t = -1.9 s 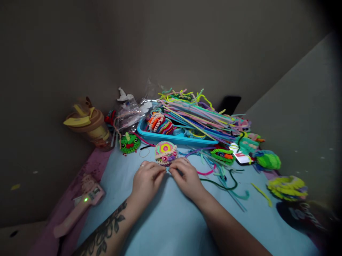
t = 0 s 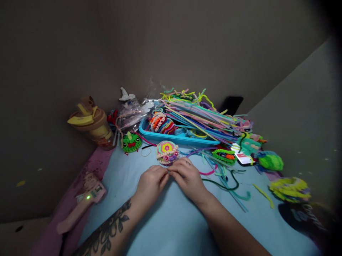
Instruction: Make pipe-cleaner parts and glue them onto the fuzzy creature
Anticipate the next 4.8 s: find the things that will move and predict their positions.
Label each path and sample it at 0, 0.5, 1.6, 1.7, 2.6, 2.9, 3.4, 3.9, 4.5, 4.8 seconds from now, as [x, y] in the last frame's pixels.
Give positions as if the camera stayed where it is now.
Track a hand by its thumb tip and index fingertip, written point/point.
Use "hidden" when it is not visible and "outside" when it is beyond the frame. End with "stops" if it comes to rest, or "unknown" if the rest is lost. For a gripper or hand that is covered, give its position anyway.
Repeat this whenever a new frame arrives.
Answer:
left hand: [168, 175]/[170, 176] [169, 172]/[170, 169] [170, 170]/[169, 169] [170, 170]/[169, 170] [170, 170]/[171, 172] [173, 170]/[173, 178] [170, 171]/[170, 180] [169, 173]/[165, 184] [171, 175]/[167, 186] [170, 173]/[169, 184]
right hand: [171, 171]/[167, 172] [175, 164]/[174, 168] [172, 165]/[172, 167] [172, 167]/[172, 168] [171, 166]/[173, 170] [172, 164]/[174, 169] [172, 167]/[174, 162] [171, 166]/[172, 168] [174, 167]/[172, 171] [172, 166]/[170, 168]

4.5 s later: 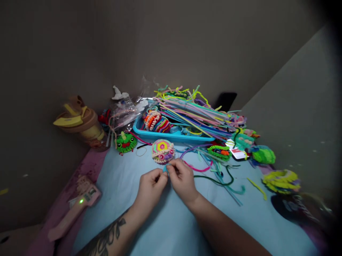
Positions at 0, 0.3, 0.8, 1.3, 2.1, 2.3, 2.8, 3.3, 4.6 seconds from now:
left hand: [166, 174]/[162, 186] [166, 172]/[165, 184] [163, 168]/[164, 179] [162, 167]/[164, 177] [164, 169]/[165, 180] [163, 168]/[163, 179] [167, 171]/[167, 181] [164, 167]/[164, 177] [166, 172]/[163, 183]

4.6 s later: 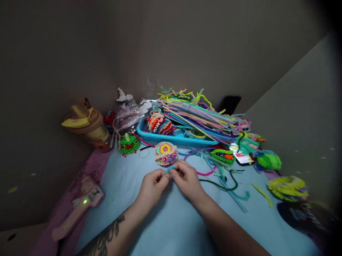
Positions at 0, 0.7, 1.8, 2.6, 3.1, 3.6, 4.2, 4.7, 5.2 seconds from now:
left hand: [169, 175]/[166, 186] [169, 178]/[166, 187] [168, 178]/[167, 187] [167, 168]/[168, 180] [169, 170]/[166, 166] [168, 169]/[167, 175] [167, 170]/[167, 170] [168, 173]/[169, 174] [167, 174]/[167, 175]
right hand: [172, 170]/[174, 176] [173, 170]/[172, 177] [171, 166]/[169, 171] [169, 168]/[170, 169] [170, 169]/[171, 173] stops

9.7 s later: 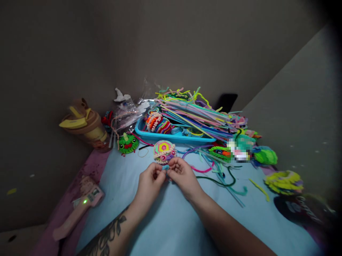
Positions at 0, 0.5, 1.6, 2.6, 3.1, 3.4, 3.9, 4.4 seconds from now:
right hand: [167, 171]/[170, 166] [168, 169]/[170, 166] [167, 170]/[170, 164] [169, 167]/[167, 169] [168, 166]/[167, 165] [167, 168]/[169, 171] [168, 168]/[167, 173] [170, 171]/[169, 174]

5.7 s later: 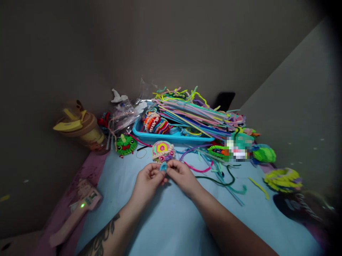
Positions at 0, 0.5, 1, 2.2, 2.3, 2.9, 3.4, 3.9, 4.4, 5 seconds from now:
right hand: [165, 169]/[169, 172] [165, 171]/[169, 171] [166, 172]/[168, 171] [165, 172]/[168, 171] [165, 172]/[168, 170] [167, 166]/[168, 167] [171, 166]/[167, 165] [169, 169]/[165, 170] stops

